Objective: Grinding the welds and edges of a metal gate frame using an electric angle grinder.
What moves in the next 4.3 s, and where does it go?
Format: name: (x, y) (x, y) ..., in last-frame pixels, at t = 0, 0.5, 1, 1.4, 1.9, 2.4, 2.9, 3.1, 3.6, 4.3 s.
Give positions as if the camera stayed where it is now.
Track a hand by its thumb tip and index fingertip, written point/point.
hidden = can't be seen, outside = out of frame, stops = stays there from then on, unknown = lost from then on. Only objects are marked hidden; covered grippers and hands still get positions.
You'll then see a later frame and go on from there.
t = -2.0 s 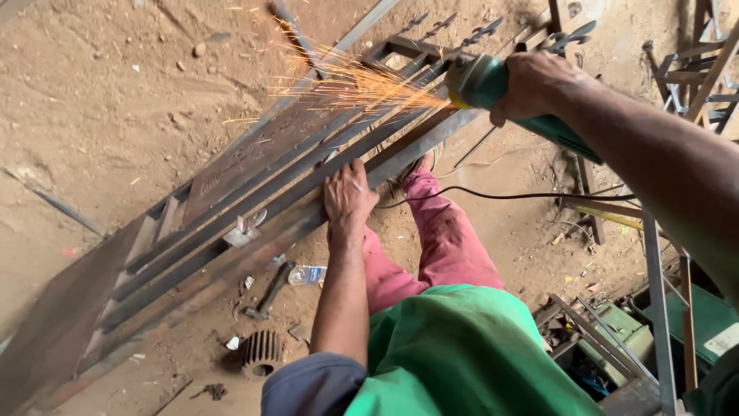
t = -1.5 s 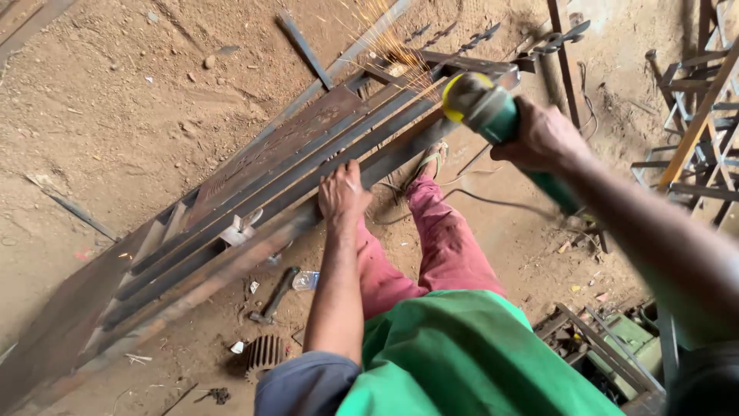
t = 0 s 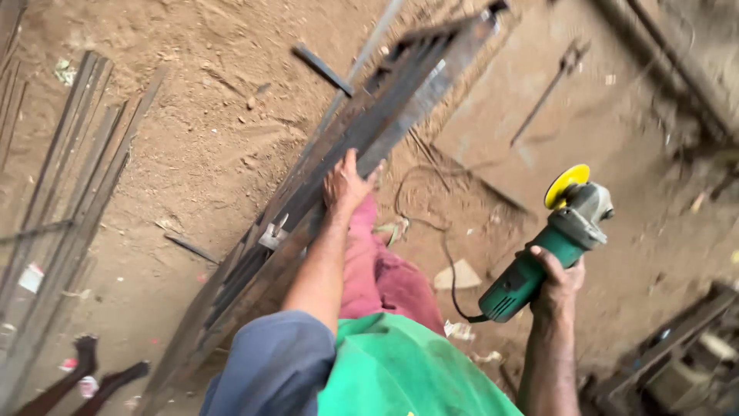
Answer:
green angle grinder with yellow disc: (552, 248) (516, 333) (510, 336) (539, 274) (504, 99) (490, 112) (546, 179) (523, 265) (495, 311) (463, 148)
metal gate frame: (303, 208) (343, 182) (358, 164) (327, 193) (327, 193) (327, 193) (327, 193) (335, 188) (345, 179) (337, 180)
left hand: (378, 175)/(352, 154) (406, 189)/(391, 149) (457, 146)/(455, 93) (492, 268)/(497, 218) (563, 157)/(548, 129) (557, 147)/(551, 135) (460, 192)/(441, 149) (463, 153)/(437, 107) (430, 178)/(420, 138) (456, 204)/(440, 162)
right hand: (534, 256)/(549, 239) (510, 330)/(519, 323) (503, 332)/(518, 325) (516, 267)/(557, 244) (494, 132)/(529, 88) (487, 142)/(516, 101) (515, 180)/(562, 156) (504, 260)/(536, 251) (479, 300)/(504, 298) (441, 154)/(478, 150)

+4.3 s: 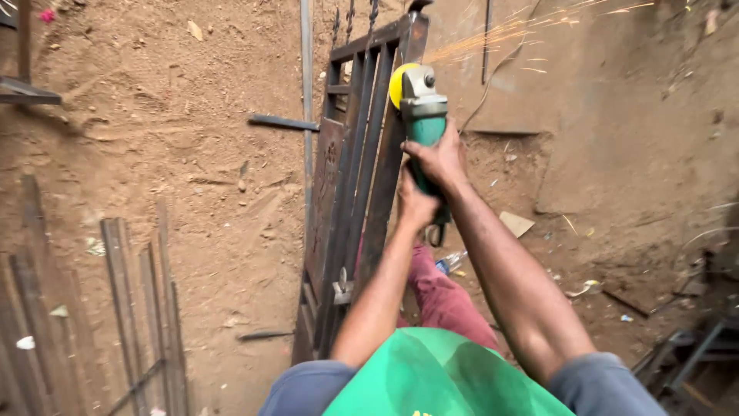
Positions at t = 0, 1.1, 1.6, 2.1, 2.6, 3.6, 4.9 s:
green angle grinder with yellow disc: (425, 133) (407, 149) (423, 162) (399, 170) (324, 294) outside outside
metal gate frame: (349, 208) (349, 208) (352, 257) (327, 262) (322, 325) outside outside
left hand: (448, 185)/(413, 156) (457, 179)/(416, 175) (363, 350)/(346, 342) (331, 321)/(318, 320) (328, 316)/(315, 317) (344, 386)/(328, 388) outside
right hand: (407, 151)/(440, 126) (401, 174)/(402, 144) (403, 150)/(398, 149) (386, 166)/(383, 171) (316, 305)/(313, 288) outside outside

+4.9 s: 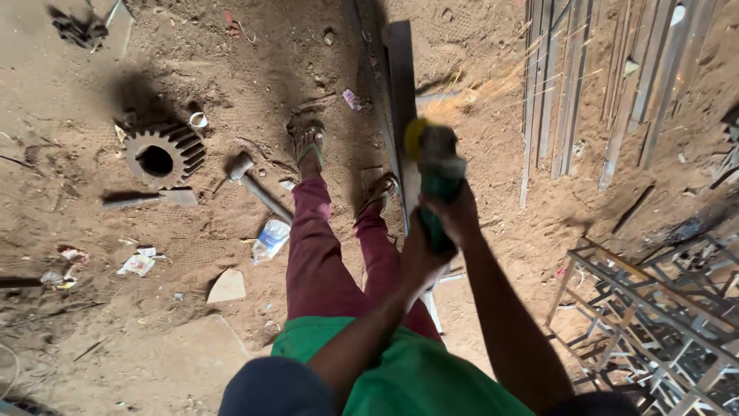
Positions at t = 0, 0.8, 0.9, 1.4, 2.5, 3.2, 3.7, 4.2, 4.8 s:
green angle grinder with yellow disc: (438, 183) (429, 138) (438, 149) (475, 208) (430, 74) (435, 86) (522, 224) (552, 297) (523, 269)
metal gate frame: (406, 202) (406, 202) (406, 202) (406, 202) (406, 202) (406, 202) (433, 254) (462, 256) (473, 310)
left hand: (456, 245)/(422, 202) (454, 207)/(425, 159) (443, 209)/(423, 163) (474, 297)/(457, 231) (486, 138)/(441, 112) (478, 162)/(434, 140) (410, 215)/(418, 193) (370, 124)/(405, 107) (384, 208)/(378, 178)
right hand: (421, 197)/(440, 175) (410, 154)/(443, 128) (417, 165)/(447, 138) (459, 203)/(482, 187) (414, 105)/(451, 63) (414, 115)/(452, 83) (505, 224)/(523, 214) (547, 295)/(552, 288) (512, 268)/(526, 258)

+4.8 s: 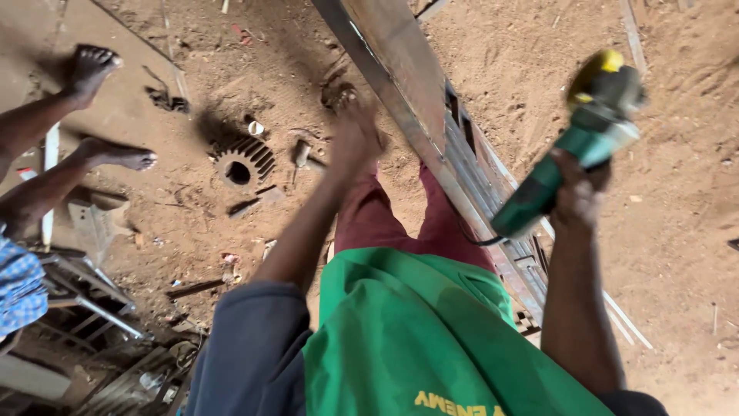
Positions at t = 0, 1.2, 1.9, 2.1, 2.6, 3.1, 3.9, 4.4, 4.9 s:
green angle grinder with yellow disc: (574, 150) (394, 91) (400, 91) (407, 99) (400, 70) (438, 66) (412, 73) (412, 81) (407, 85)
left hand: (390, 142)/(375, 114) (433, 150)/(406, 124) (450, 150)/(417, 125) (450, 152)/(415, 126) (441, 128)/(406, 99) (471, 141)/(445, 119) (462, 128)/(420, 122) (456, 139)/(423, 124) (451, 152)/(421, 116)
right hand: (553, 153)/(577, 135) (378, 108)/(402, 80) (387, 117)/(423, 74) (395, 123)/(425, 80) (389, 105)/(426, 60) (444, 89)/(445, 72) (403, 95)/(423, 63) (403, 101)/(429, 64) (397, 115)/(430, 57)

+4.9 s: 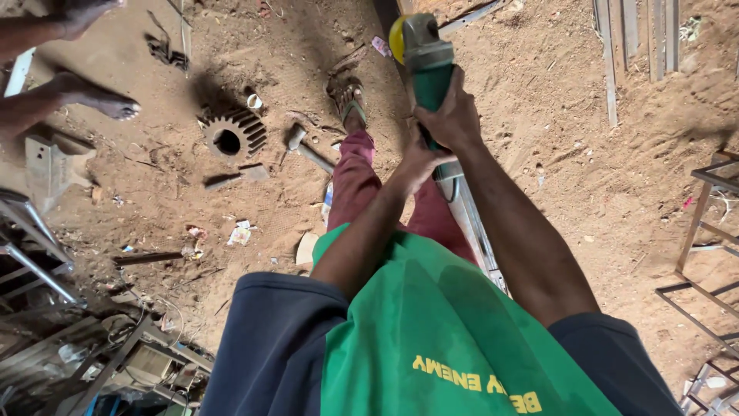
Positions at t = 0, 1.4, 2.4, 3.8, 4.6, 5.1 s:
green angle grinder with yellow disc: (431, 83) (421, 41) (410, 42) (429, 38) (445, 37) (430, 28)
left hand: (460, 154)/(435, 116) (460, 114)/(409, 80) (456, 112)/(408, 82) (481, 106)/(432, 81) (475, 112)/(433, 82) (474, 89)/(426, 75)
right hand: (417, 109)/(458, 62) (404, 72)/(445, 24) (397, 73)/(433, 26) (417, 68)/(446, 23) (427, 61)/(457, 31) (417, 45)/(436, 31)

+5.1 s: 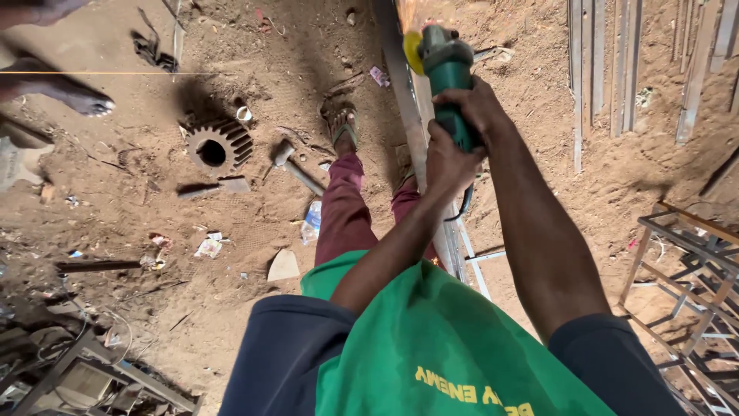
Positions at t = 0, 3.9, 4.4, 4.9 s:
green angle grinder with yellow disc: (450, 87) (568, 260) (568, 258) (564, 255)
metal gate frame: (423, 168) hidden (440, 165) (440, 165)
right hand: (438, 101)/(452, 87) (566, 259)/(565, 245) (567, 257)/(564, 243) (562, 254)/(563, 238)

